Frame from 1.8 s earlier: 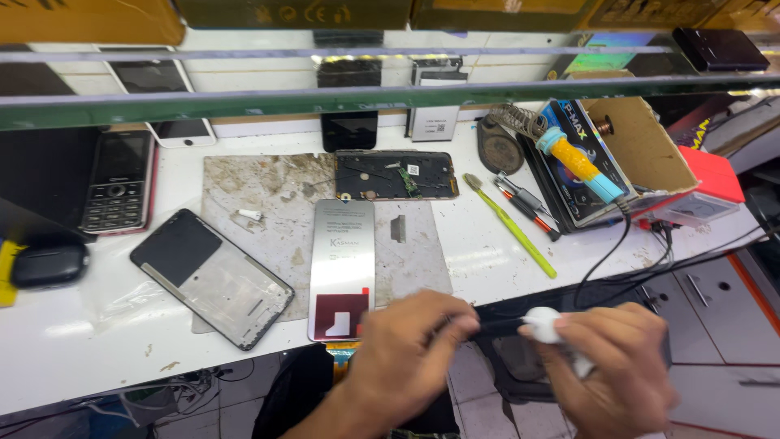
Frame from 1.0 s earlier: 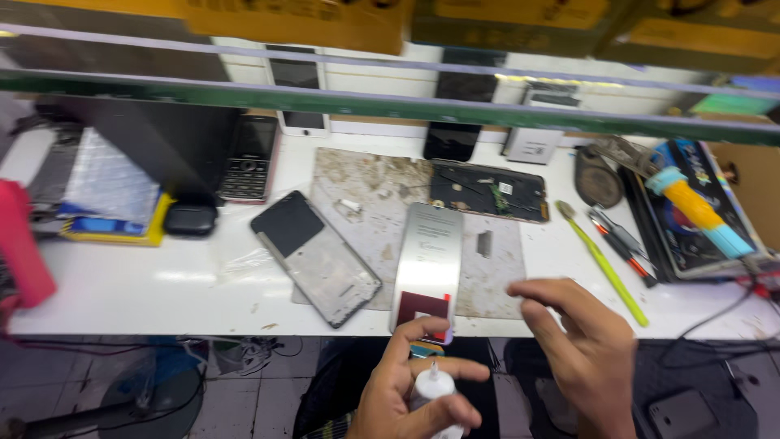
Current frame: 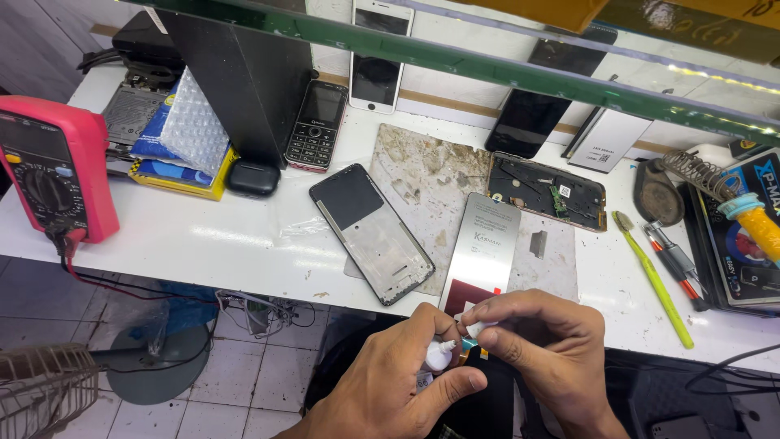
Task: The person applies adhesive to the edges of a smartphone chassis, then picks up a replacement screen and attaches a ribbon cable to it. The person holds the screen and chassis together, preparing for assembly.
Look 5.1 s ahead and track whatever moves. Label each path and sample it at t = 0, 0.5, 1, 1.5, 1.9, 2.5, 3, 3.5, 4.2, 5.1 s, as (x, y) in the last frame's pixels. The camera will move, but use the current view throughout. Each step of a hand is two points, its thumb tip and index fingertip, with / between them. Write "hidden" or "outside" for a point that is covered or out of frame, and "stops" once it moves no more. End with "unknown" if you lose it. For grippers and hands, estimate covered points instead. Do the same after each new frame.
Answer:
white glue tube: (435, 360) (449, 366) (461, 383) outside outside stops
replacement screen with ribbon cable: (483, 254) (483, 254) (483, 254) (483, 254) (483, 254) (496, 330) (508, 342) (512, 339) (560, 376) (496, 298)
small white tissue scrap: (473, 326) (482, 339) hidden hidden hidden hidden hidden hidden hidden hidden
red protective film: (467, 298) (467, 298) (467, 298) (467, 298) (467, 298) (485, 388) hidden hidden hidden (510, 358)
left hand: (482, 382)/(452, 351) (503, 394)/(468, 352) (461, 387)/(466, 332) (578, 428)/(603, 404) (430, 341)/(414, 325) (438, 356)/(460, 365) (491, 356)/(536, 311) (497, 359)/(544, 311) (548, 435)/(578, 321) (486, 310)/(547, 258)
right hand: (487, 338)/(484, 315) (499, 348)/(498, 328) (485, 393)/(516, 392) outside (534, 371)/(529, 383) (508, 417)/(496, 438) (509, 384)/(530, 372) (514, 378)/(526, 370) (586, 394)/(593, 377) (512, 406)/(516, 379)

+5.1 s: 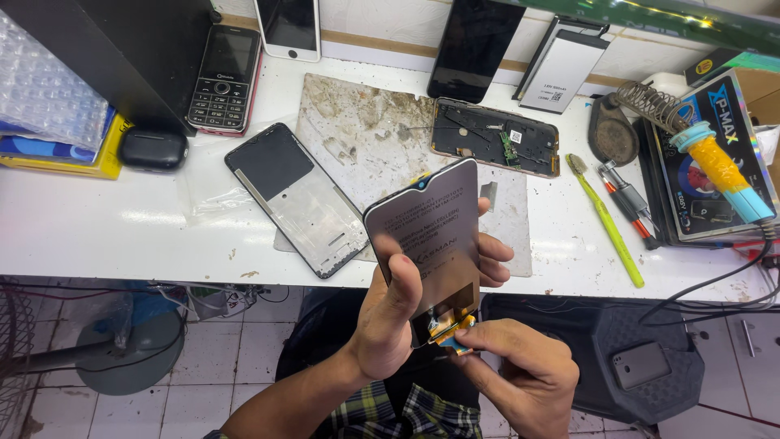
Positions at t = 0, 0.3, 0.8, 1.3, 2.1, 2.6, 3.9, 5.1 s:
replacement screen with ribbon cable: (429, 252) (433, 258) (432, 258) (438, 262) (421, 254) (419, 256) (409, 258) (433, 262)
left hand: (392, 267)/(477, 204) (397, 285)/(481, 212) (394, 292)/(480, 215) (396, 305)/(488, 228) (386, 306)/(476, 221) (377, 302)/(473, 215) (353, 291)/(456, 205) (403, 244)/(465, 198)
right hand: (461, 358)/(463, 331) (460, 358)/(461, 334) (458, 358)/(456, 331) (464, 349)/(459, 331) (455, 347)/(455, 325) (453, 347)/(453, 330) (483, 329)/(483, 324) (486, 355)/(478, 329)

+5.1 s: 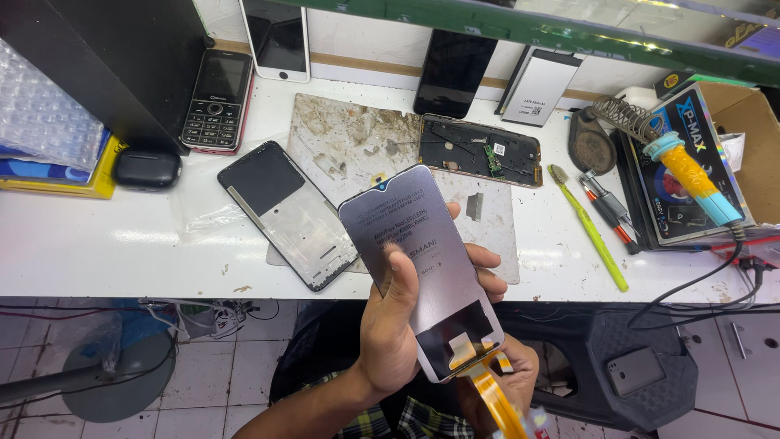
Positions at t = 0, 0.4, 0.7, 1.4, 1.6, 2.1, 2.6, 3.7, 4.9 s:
replacement screen with ribbon cable: (423, 271) (418, 277) (437, 260) (460, 242) (464, 240) (468, 239) (470, 238) (495, 258) (493, 249)
small purple brand sticker: hidden (444, 323) (450, 309) (463, 279) (463, 276) (459, 271) (465, 271) hidden hidden
left hand: (392, 253)/(452, 208) (397, 279)/(450, 220) (456, 301)/(470, 264) (477, 313)/(449, 260) (476, 318)/(446, 256) (462, 307)/(443, 254) (467, 307)/(445, 256) (478, 320)/(457, 265) (468, 300)/(456, 259)
right hand: (479, 363)/(471, 338) (471, 356)/(464, 345) (486, 338)/(484, 329) (491, 319)/(494, 304) (492, 319)/(493, 302) (470, 315)/(487, 288) (482, 308)/(485, 303) (490, 320)/(523, 296) (463, 293)/(509, 272)

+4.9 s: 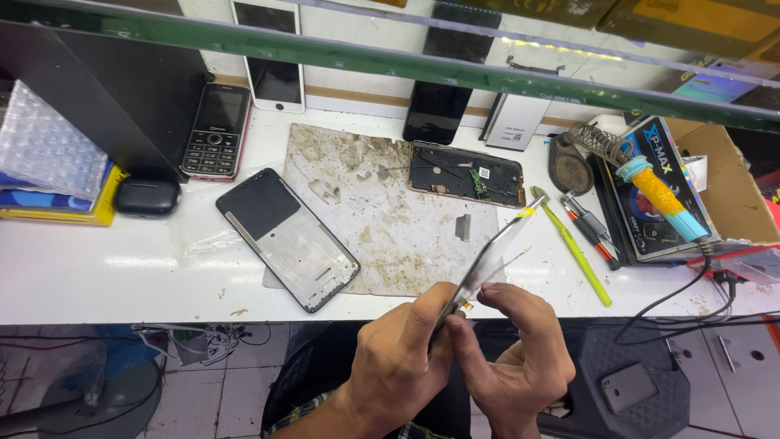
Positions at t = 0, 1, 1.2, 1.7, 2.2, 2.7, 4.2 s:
replacement screen with ribbon cable: (481, 271) (451, 257) (468, 274) (480, 310) (481, 313) (483, 304) (489, 347)
left hand: (460, 320)/(448, 281) (444, 314)/(430, 273) (452, 326)/(445, 279) (449, 350)/(457, 301) (446, 355)/(456, 303) (447, 353)/(454, 302) (451, 403)/(464, 337)
right hand: (455, 313)/(498, 293) (531, 327)/(529, 309) (526, 323)/(518, 299) (546, 267)/(569, 252) (540, 268)/(557, 246) (542, 254)/(556, 240) (516, 375)/(444, 316)

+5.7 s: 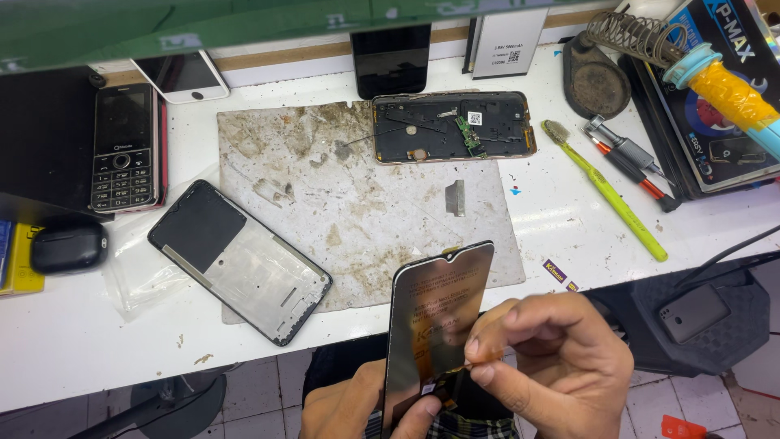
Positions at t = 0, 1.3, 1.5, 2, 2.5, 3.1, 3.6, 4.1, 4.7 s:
replacement screen with ribbon cable: (433, 339) (431, 338) (431, 338) (427, 333) (417, 284) (420, 277) stops
left hand: (425, 397)/(411, 361) (427, 402)/(410, 361) (426, 400)/(412, 358) (420, 395)/(409, 354) (437, 381)/(429, 333) (437, 366)/(429, 353) (435, 365)/(428, 352) (439, 365)/(426, 356) (446, 366)/(436, 358)
right hand: (483, 364)/(514, 328) (482, 360)/(483, 339) (480, 360)/(486, 337) (487, 354)/(500, 323) (476, 356)/(495, 319) (475, 346)/(504, 316) (473, 344)/(501, 314) (467, 355)/(501, 319) (468, 360)/(502, 321)

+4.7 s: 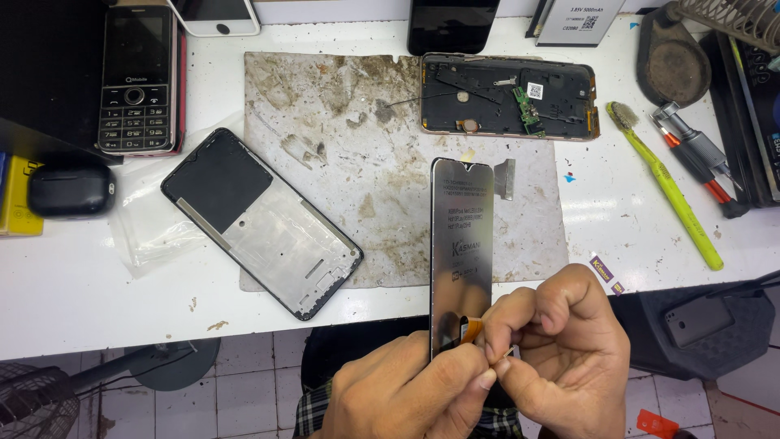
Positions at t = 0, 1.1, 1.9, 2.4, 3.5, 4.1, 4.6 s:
replacement screen with ribbon cable: (461, 262) (452, 260) (446, 260) (460, 292) (480, 289) (464, 277) (564, 268)
black and silver phone chassis: (262, 224) (262, 224) (262, 224) (262, 224) (262, 224) (276, 211) (324, 258)
left hand: (489, 363)/(479, 354) (490, 362)/(474, 350) (476, 359)/(455, 320) (447, 354)/(391, 247) (150, 147)/(126, 109) (177, 160)/(163, 155) (243, 300)/(220, 166)
right hand: (504, 356)/(549, 320) (501, 349)/(544, 315) (497, 333)/(536, 303) (548, 319)/(534, 265) (566, 265)/(455, 182) (540, 263)/(437, 172) (524, 264)/(495, 227)

